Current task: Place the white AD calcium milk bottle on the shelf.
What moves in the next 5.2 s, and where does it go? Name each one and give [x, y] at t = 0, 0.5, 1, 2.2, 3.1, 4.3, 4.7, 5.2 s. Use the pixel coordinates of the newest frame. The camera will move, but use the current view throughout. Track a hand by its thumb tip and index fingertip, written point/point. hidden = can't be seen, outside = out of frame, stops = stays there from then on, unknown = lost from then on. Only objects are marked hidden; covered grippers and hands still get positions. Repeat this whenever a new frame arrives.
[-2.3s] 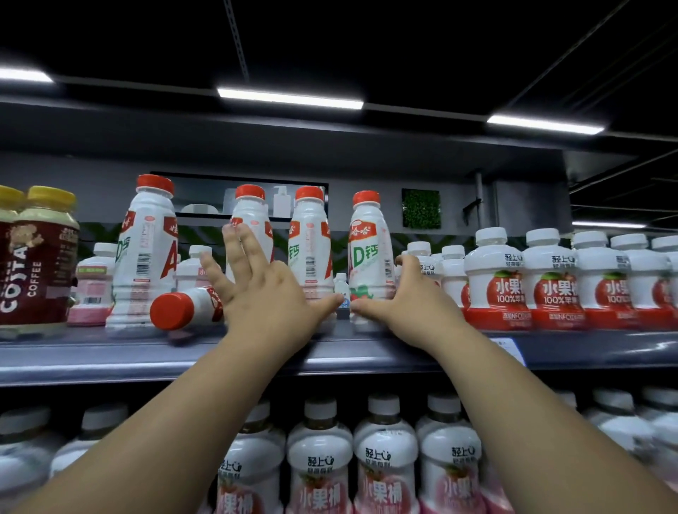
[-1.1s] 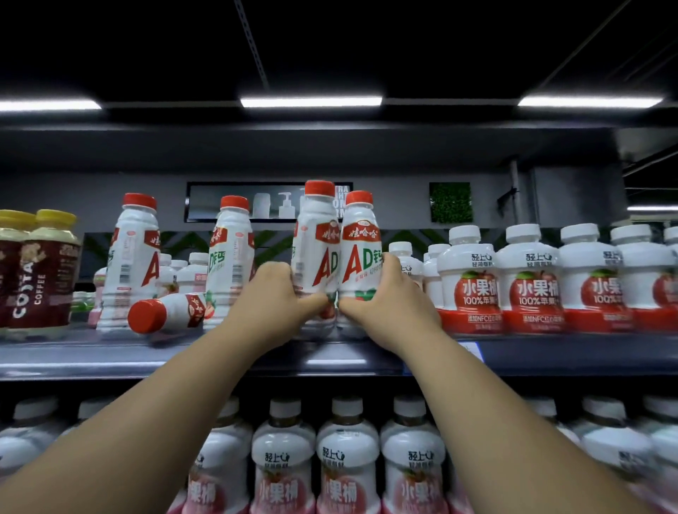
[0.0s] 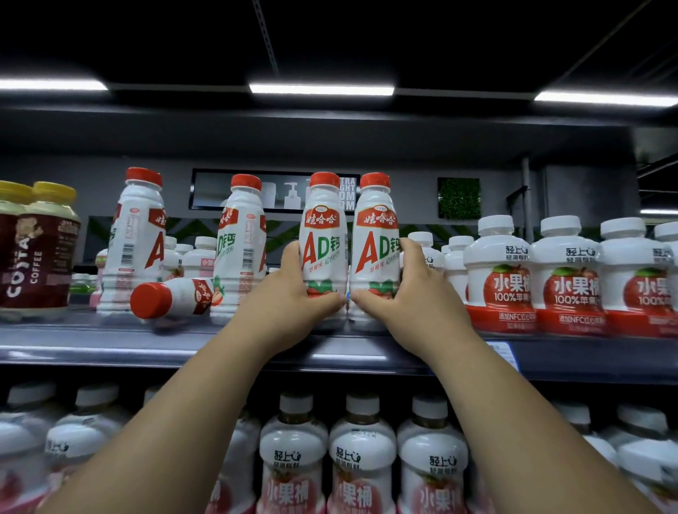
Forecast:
white AD calcium milk bottle: [178, 299] [178, 299] [178, 299] [199, 224] [187, 241] [176, 237] stops
white AD calcium milk bottle: [240, 247] [240, 247] [240, 247] [246, 235] [245, 245] [257, 245] [279, 247] [280, 245]
left hand: [348, 296]/[316, 251] [334, 291]/[310, 233] [143, 307]/[128, 252] [231, 226]/[190, 181] [212, 271]/[189, 226] [275, 289]/[240, 233] [295, 290]/[258, 235] [224, 278]/[194, 224]
right hand: [351, 291]/[396, 238] [355, 284]/[399, 234] [191, 301]/[227, 244] [220, 272]/[269, 230] [209, 280]/[282, 225] [348, 290]/[401, 236] [358, 285]/[411, 234] [284, 302]/[324, 252]

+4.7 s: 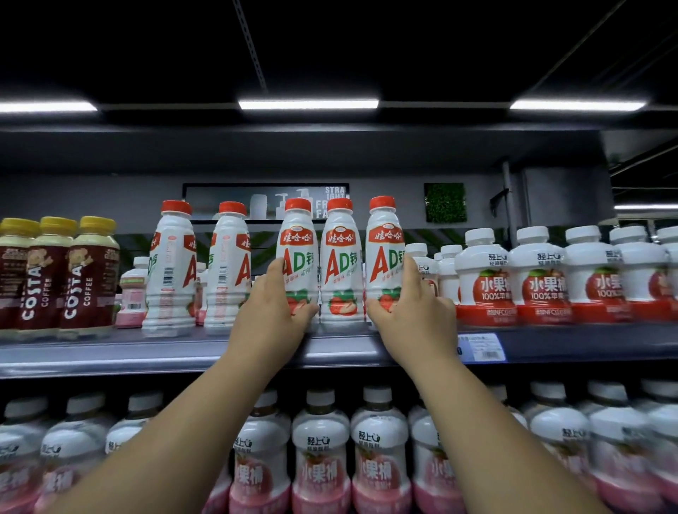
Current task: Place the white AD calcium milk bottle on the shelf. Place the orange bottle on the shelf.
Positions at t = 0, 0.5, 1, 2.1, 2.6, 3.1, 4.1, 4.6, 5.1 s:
white AD calcium milk bottle: [171, 267] [171, 267] [171, 262] [167, 263] [173, 262] [188, 263] [181, 288] stops
white AD calcium milk bottle: [228, 267] [228, 267] [227, 261] [229, 262] [237, 260] [257, 271] stops
left hand: [316, 301]/[281, 255] [258, 293]/[231, 249] [191, 306]/[150, 248] [185, 298]/[157, 272] [187, 297]/[168, 291] [202, 298]/[184, 291] [175, 415]/[186, 339] outside outside
right hand: [369, 293]/[411, 249] [312, 311]/[342, 267] [208, 295]/[261, 250] [189, 306]/[244, 266] [201, 302]/[244, 267] [227, 325]/[268, 285] [218, 394]/[265, 326] outside/[268, 510] outside

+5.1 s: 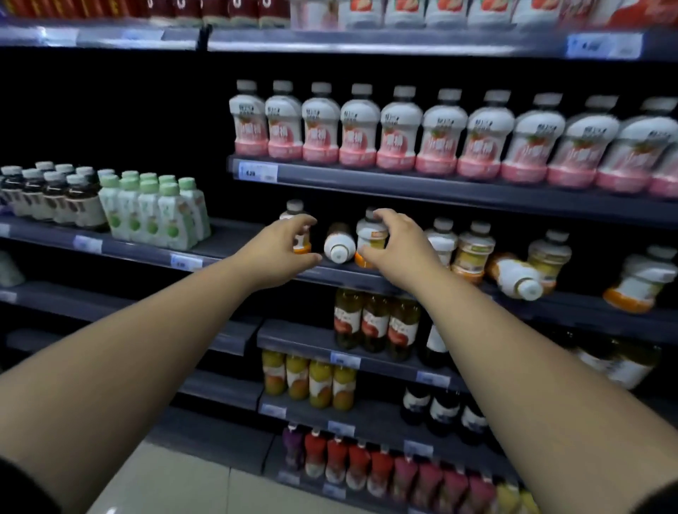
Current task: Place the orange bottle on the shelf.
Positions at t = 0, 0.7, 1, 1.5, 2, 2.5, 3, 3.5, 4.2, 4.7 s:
orange and white juice bottle: [298, 228] [298, 228] [294, 229] [290, 232] [284, 232] [279, 232] [274, 228] [271, 228] stops
orange and white juice bottle: [339, 244] [339, 244] [337, 244] [316, 235] [321, 237] [312, 236] [307, 235] [303, 233] [300, 231] [297, 230]
left hand: [321, 256]/[313, 219] [289, 245]/[273, 222] [300, 242]/[283, 227] [293, 242]/[281, 222] [289, 244]/[280, 225] [279, 249]/[276, 226] [277, 249]/[274, 226] [274, 250]/[269, 225] [271, 251]/[266, 232] [271, 247]/[254, 231]
right hand: [360, 244]/[374, 211] [313, 255]/[339, 248] [325, 250]/[343, 250] [313, 219]/[329, 211] [302, 244]/[338, 224] [291, 249]/[329, 230] [289, 253]/[318, 232] [286, 252]/[312, 237] stops

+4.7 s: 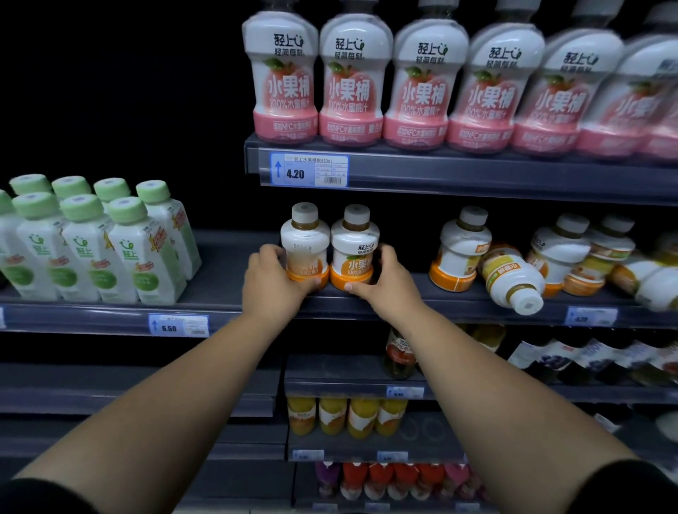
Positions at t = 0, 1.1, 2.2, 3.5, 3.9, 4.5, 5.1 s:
orange and white juice bottle: [462, 250] [459, 248] [425, 252] [414, 251] [407, 250] [402, 251] [402, 251]
orange and white juice bottle: [512, 279] [516, 278] [486, 256] [465, 254] [452, 252] stops
left hand: [322, 281]/[285, 256] [485, 259]/[439, 240] [439, 278]/[403, 250] [436, 282]/[401, 260] [414, 279]/[388, 255] [505, 300]/[477, 277] [569, 286]/[527, 246]
right hand: [345, 284]/[372, 250] [492, 294]/[539, 273] [479, 281]/[515, 234] [455, 286]/[480, 251] [441, 284]/[464, 256] [531, 294]/[550, 262] [594, 289]/[626, 268]

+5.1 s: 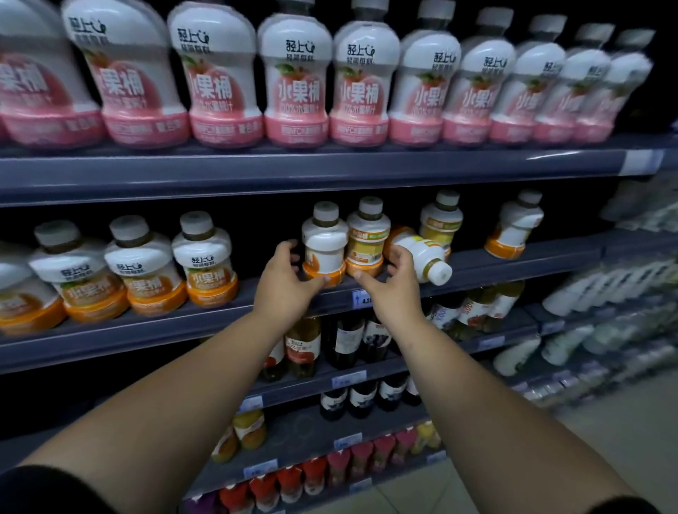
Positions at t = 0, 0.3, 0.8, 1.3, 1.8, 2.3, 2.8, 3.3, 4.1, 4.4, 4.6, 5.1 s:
orange and white juice bottle: [324, 245] [324, 245] [286, 250] [284, 251] [281, 250] [276, 250] [262, 252] [275, 251] stops
orange and white juice bottle: [367, 238] [368, 238] [340, 243] [332, 244] [327, 245] [323, 245] [307, 248] stops
orange and white juice bottle: [420, 255] [420, 255] [420, 255] [420, 255] [420, 255] [420, 255] [420, 255] [420, 255] [426, 244] [430, 238] [421, 233] [400, 238]
left hand: [329, 275]/[295, 240] [341, 265]/[306, 242] [317, 266]/[265, 249] [302, 277]/[270, 256] [303, 276]/[268, 260] [297, 277]/[264, 259] [287, 287]/[257, 267] [391, 282]/[367, 248] [432, 268]/[408, 240] [423, 222]/[396, 207] [420, 219]/[391, 205] [405, 256]/[379, 241]
right hand: [357, 273]/[387, 247] [347, 260]/[380, 231] [335, 271]/[351, 244] [326, 269]/[349, 238] [320, 274]/[337, 242] [321, 272]/[332, 242] [299, 280]/[315, 244] [401, 238]/[422, 204] [431, 243]/[451, 221] [433, 246]/[451, 221] [437, 250]/[448, 222] [437, 257]/[449, 223]

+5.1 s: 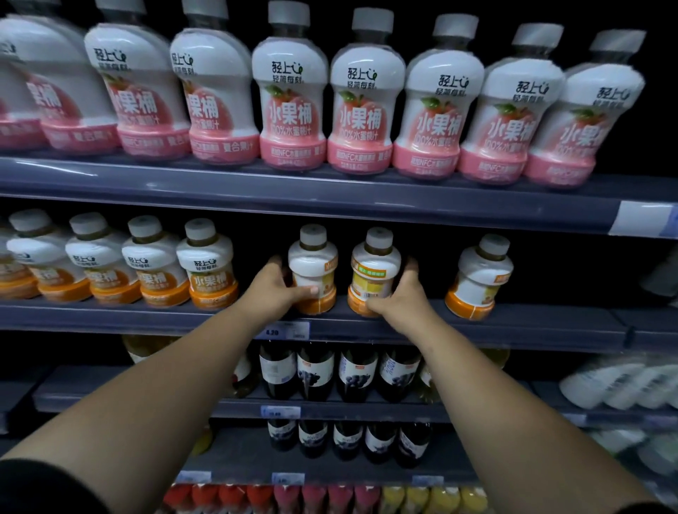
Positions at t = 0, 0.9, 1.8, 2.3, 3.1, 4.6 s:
orange and white juice bottle: [312, 269] [313, 268] [311, 268] [310, 268] [290, 269] [264, 267]
orange and white juice bottle: [374, 272] [362, 271] [363, 269] [363, 270] [350, 268] [310, 270]
left hand: [320, 291]/[303, 268] [331, 296]/[299, 264] [326, 295]/[294, 263] [334, 302]/[292, 260] [300, 294]/[272, 269] [475, 319]/[460, 278]
right hand: [361, 299]/[395, 261] [345, 305]/[382, 263] [348, 299]/[378, 267] [346, 307]/[376, 266] [336, 308]/[374, 244] [486, 312]/[524, 279]

